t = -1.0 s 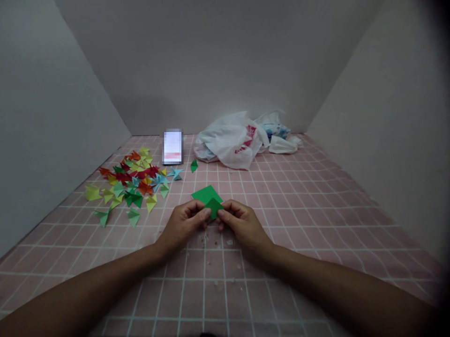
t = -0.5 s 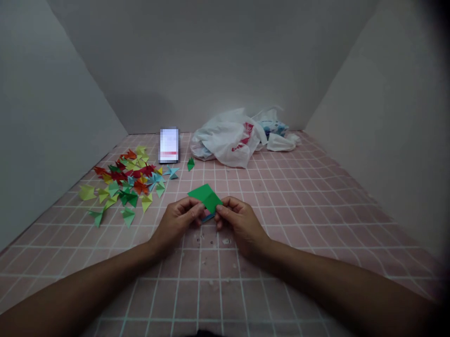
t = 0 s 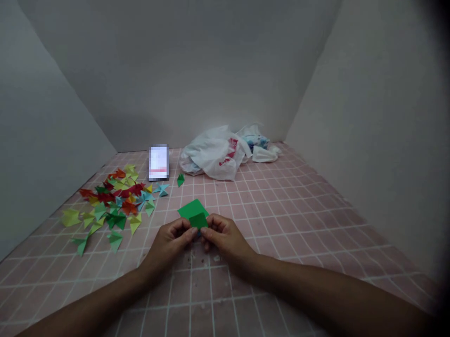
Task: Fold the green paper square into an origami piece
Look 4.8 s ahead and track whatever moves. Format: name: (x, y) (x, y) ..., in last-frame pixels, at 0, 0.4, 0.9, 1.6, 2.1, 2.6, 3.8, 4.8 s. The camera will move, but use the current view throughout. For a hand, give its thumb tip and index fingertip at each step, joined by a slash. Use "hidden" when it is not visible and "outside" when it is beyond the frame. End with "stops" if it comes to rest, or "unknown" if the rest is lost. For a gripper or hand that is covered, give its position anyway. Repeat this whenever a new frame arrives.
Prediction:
left hand: (198, 229)/(191, 239) (201, 233)/(194, 241) (201, 226)/(192, 226) (205, 222)/(200, 224) (203, 221)/(201, 226) (202, 221)/(198, 228) (201, 223)/(200, 219) (198, 224)/(198, 225)
right hand: (199, 230)/(205, 233) (199, 231)/(206, 233) (205, 224)/(211, 222) (205, 224)/(210, 224) (205, 223)/(210, 227) (205, 223)/(211, 227) (205, 225)/(209, 224) (207, 217)/(209, 220)

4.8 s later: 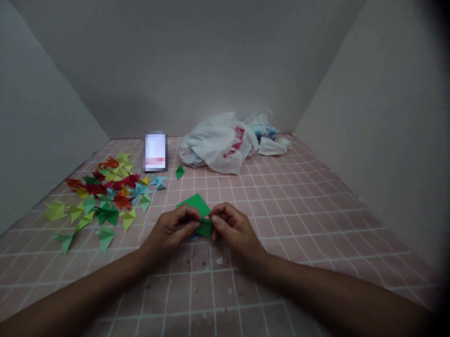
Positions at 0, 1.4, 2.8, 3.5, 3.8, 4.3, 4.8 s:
right hand: (210, 216)/(211, 219) (210, 229)/(207, 232) (209, 227)/(208, 230) (208, 227)/(208, 233) stops

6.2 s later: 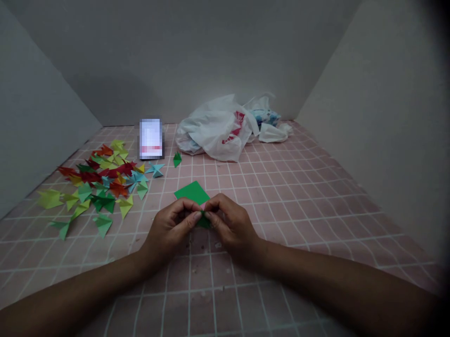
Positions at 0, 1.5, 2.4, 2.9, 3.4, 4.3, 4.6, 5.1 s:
folded green origami paper: (203, 220) (204, 220) (203, 218) (204, 219) (200, 214) (200, 213) (197, 209) (199, 217)
left hand: (200, 214)/(200, 215) (199, 214)/(200, 215) (199, 214)/(200, 215) (199, 213)/(200, 215) (194, 209)/(193, 212) (193, 208)/(195, 210) (190, 204)/(191, 205) (194, 210)/(195, 213)

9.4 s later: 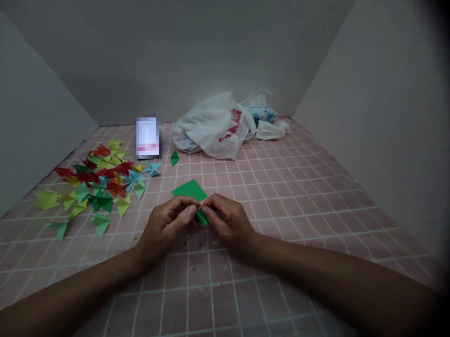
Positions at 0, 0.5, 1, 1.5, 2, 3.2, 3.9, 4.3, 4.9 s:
folded green origami paper: (201, 216) (199, 220) (199, 216) (198, 210) (200, 210) (197, 213) (199, 208) (199, 205) (199, 203)
left hand: (196, 209)/(200, 209) (194, 212)/(193, 221) (196, 208)/(193, 219) (194, 204)/(188, 216) (199, 208)/(196, 208) (195, 208)/(195, 213) (198, 210)/(195, 215) (195, 208)/(189, 203) (194, 210)/(199, 208)
right hand: (203, 209)/(204, 217) (201, 212)/(201, 218) (202, 208)/(204, 215) (204, 202)/(202, 206) (203, 207)/(207, 211) (199, 214)/(202, 214) (200, 210)/(207, 213) (202, 209)/(207, 213) (199, 211)/(200, 211)

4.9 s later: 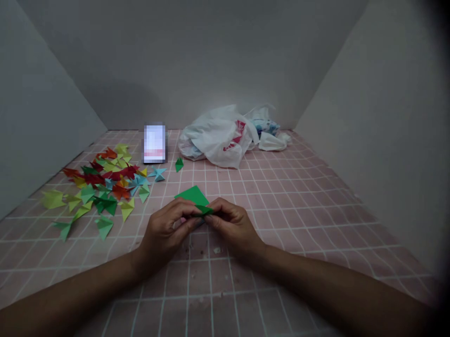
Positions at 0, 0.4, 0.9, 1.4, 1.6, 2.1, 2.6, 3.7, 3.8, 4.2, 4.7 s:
left hand: (198, 217)/(203, 215) (197, 216)/(197, 206) (198, 212)/(194, 221) (195, 211)/(197, 215) (194, 213)/(198, 215) (191, 216)/(198, 217) stops
right hand: (203, 218)/(204, 218) (204, 217)/(208, 218) (207, 212)/(214, 217) (208, 209)/(210, 213) (209, 211)/(209, 212) (206, 210)/(208, 222) (210, 207)/(215, 213) (206, 215)/(211, 212) stops

